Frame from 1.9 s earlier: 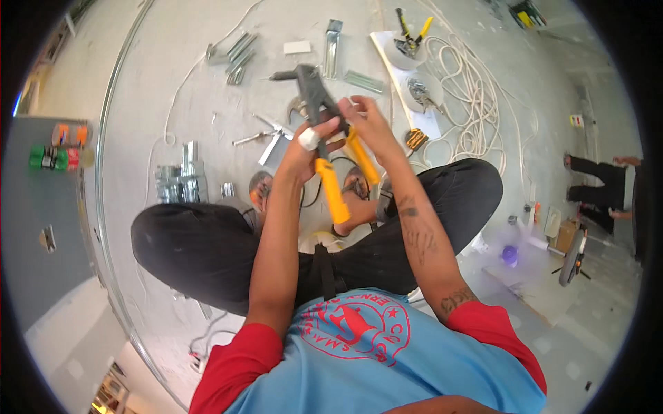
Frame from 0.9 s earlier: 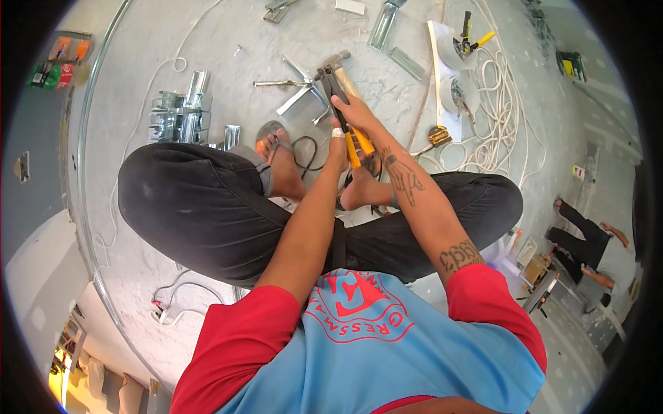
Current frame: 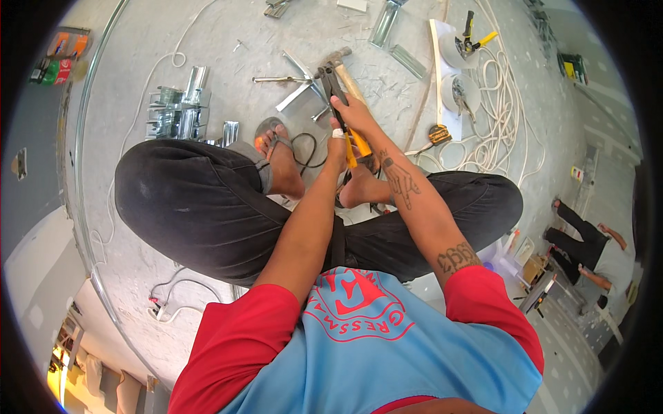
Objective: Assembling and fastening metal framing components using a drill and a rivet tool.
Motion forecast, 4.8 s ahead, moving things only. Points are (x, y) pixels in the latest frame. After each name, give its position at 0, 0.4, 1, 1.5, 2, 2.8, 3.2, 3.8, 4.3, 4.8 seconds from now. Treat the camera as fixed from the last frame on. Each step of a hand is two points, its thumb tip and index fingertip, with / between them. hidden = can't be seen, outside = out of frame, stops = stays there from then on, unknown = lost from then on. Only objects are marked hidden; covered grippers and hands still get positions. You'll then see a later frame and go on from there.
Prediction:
yellow-handled rivet gun: (341, 109) (336, 103) (335, 104) (333, 106) (336, 105) (330, 104) stops
left hand: (330, 115)/(352, 128) (345, 114)/(366, 120) (337, 115)/(354, 121) (322, 120)/(350, 121) (328, 120)/(344, 128) (323, 124)/(337, 133) (317, 121)/(342, 125) (316, 118)/(332, 125) (303, 119)/(339, 124) (319, 117)/(335, 123)
right hand: (332, 94)/(333, 100) (325, 91)/(337, 89) (323, 91)/(328, 105) (322, 103)/(332, 121) (318, 116)/(338, 126) (325, 90)/(339, 113) (317, 107)/(326, 128) (315, 103)/(336, 115) (310, 110)/(325, 124) (322, 117)/(347, 121)

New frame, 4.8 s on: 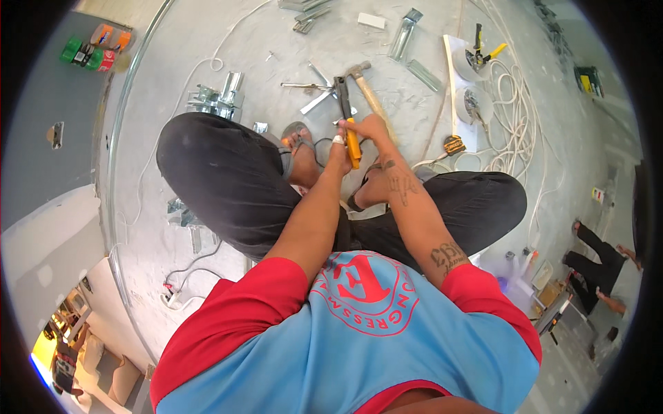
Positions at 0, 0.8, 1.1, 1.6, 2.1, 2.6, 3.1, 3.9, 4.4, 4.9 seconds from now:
yellow-handled rivet gun: (347, 114) (336, 113) (343, 117) (345, 116) (355, 116) (346, 118) (405, 111) (407, 124) stops
left hand: (339, 126)/(354, 132) (328, 132)/(343, 140) (322, 128)/(342, 136) (321, 128)/(344, 137) (340, 123)/(352, 131) (319, 128)/(347, 127) (380, 123)/(373, 134) (293, 89)/(288, 81) (289, 91)/(286, 86) (285, 89)/(280, 84)
right hand: (340, 124)/(364, 129) (329, 103)/(341, 125) (329, 114)/(337, 131) (331, 115)/(346, 127) (335, 115)/(350, 126) (331, 115)/(338, 128) (399, 105)/(401, 119) (382, 118)/(391, 128) (332, 115)/(348, 122) (331, 117)/(344, 123)

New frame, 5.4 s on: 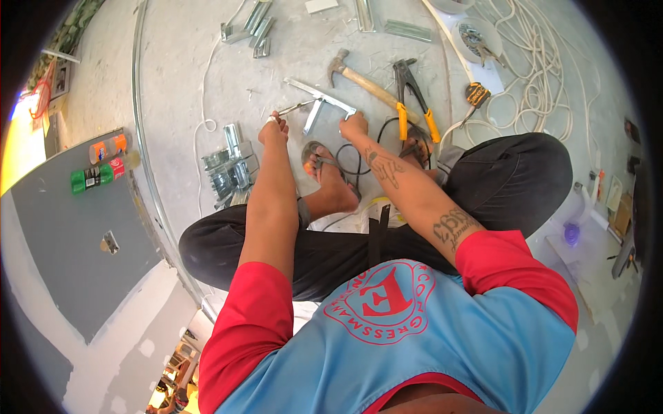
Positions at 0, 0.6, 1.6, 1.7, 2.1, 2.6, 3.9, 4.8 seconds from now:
F-shaped metal frame assembly: (320, 98) (323, 98) (297, 101) (297, 101) (297, 101) (323, 117) (342, 43) (378, 263)
locking C-clamp pliers: (292, 109) (292, 108) (288, 104) (288, 106) (298, 100) (325, 89) (475, 310) (403, 405)
left hand: (274, 108)/(277, 110) (276, 106)/(272, 108) (275, 94)/(284, 85) (275, 94)/(284, 86) (270, 95)/(286, 91) (334, 103)/(329, 104) (167, 49)/(179, 65) (191, 323)/(118, 119)
right hand: (341, 116)/(357, 113) (346, 118)/(354, 115) (286, 98)/(288, 92) (284, 96)/(287, 90) (294, 93)/(293, 86) (334, 56)/(333, 55) (414, 54)/(344, 73) (335, 209)/(323, 99)

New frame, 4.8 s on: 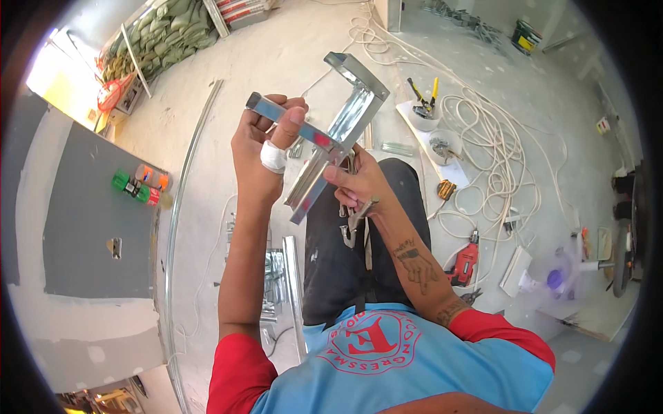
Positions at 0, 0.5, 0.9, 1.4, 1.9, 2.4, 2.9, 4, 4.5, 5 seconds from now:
F-shaped metal frame assembly: (334, 140) (261, 210) (253, 233) (257, 259) (267, 247) (280, 225) (282, 201) (213, 348) (249, 303) hidden
locking C-clamp pliers: (352, 212) (361, 219) (338, 216) (339, 221) (342, 217) (357, 207) (377, 202) (417, 219) (435, 227) hidden
left hand: (299, 107)/(282, 97) (226, 161)/(235, 138) (220, 179)/(231, 176) (230, 212)/(238, 207) (233, 204)/(234, 201) (276, 265)/(255, 228) (248, 241)/(233, 214) (238, 343)/(238, 355) (253, 311)/(253, 312) (197, 229)/(181, 204)
right hand: (324, 170)/(326, 142) (311, 188)/(315, 159) (292, 171)/(294, 179) (284, 188)/(292, 198) (296, 175)/(300, 185) (336, 167)/(320, 150) (359, 184)/(349, 155) (411, 164)/(399, 179) (474, 176)/(455, 191) (426, 215)/(430, 214)

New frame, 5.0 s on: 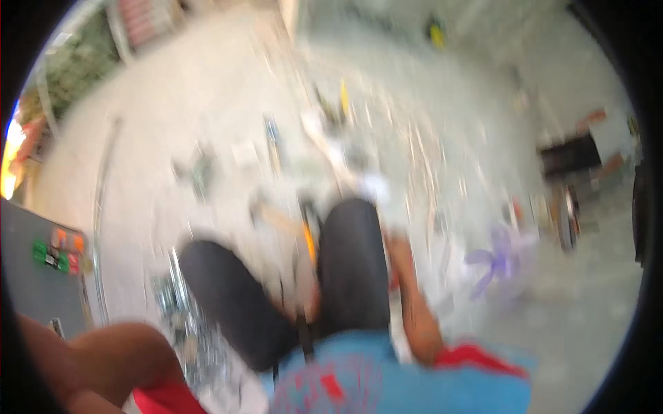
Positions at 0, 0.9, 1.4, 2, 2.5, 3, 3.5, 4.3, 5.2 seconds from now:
L-shaped metal channel: (272, 143) (272, 143) (287, 147) (288, 145) (255, 154) (269, 159) (247, 198) (325, 286) (324, 286)
short metal channel: (325, 161) (325, 161) (325, 161) (319, 175) (326, 172) stops
right hand: (391, 224)/(395, 222) (391, 266)/(395, 265) (353, 214)/(358, 208) (327, 183)/(329, 172) (327, 216)/(335, 202) (349, 272)/(354, 260) (395, 277)/(403, 272) (414, 322)/(415, 329) (425, 325)/(425, 326)

